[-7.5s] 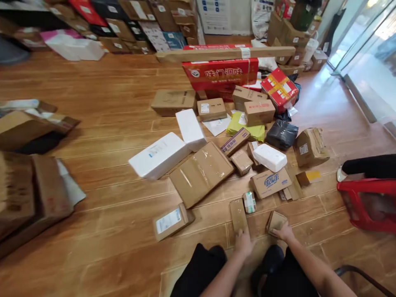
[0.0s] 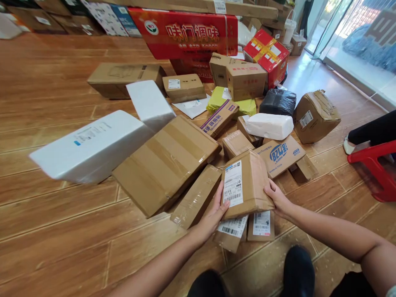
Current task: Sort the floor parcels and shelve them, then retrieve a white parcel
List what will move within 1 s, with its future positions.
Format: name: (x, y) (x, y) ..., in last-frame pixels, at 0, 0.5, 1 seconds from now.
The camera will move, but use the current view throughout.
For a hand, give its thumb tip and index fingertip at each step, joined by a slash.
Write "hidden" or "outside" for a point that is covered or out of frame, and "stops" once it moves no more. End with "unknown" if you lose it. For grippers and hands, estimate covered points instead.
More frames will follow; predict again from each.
cardboard box with large white shipping label: (246, 184) (257, 186) (275, 222)
small box with green-printed tape: (231, 230) (248, 229) (232, 221)
small cardboard box with pink-edged label: (261, 223) (261, 223) (250, 223)
left hand: (227, 200)/(222, 181) (244, 230)/(238, 197) (236, 219)/(226, 206)
right hand: (261, 187)/(258, 179) (263, 188)/(264, 161) (290, 226)/(277, 210)

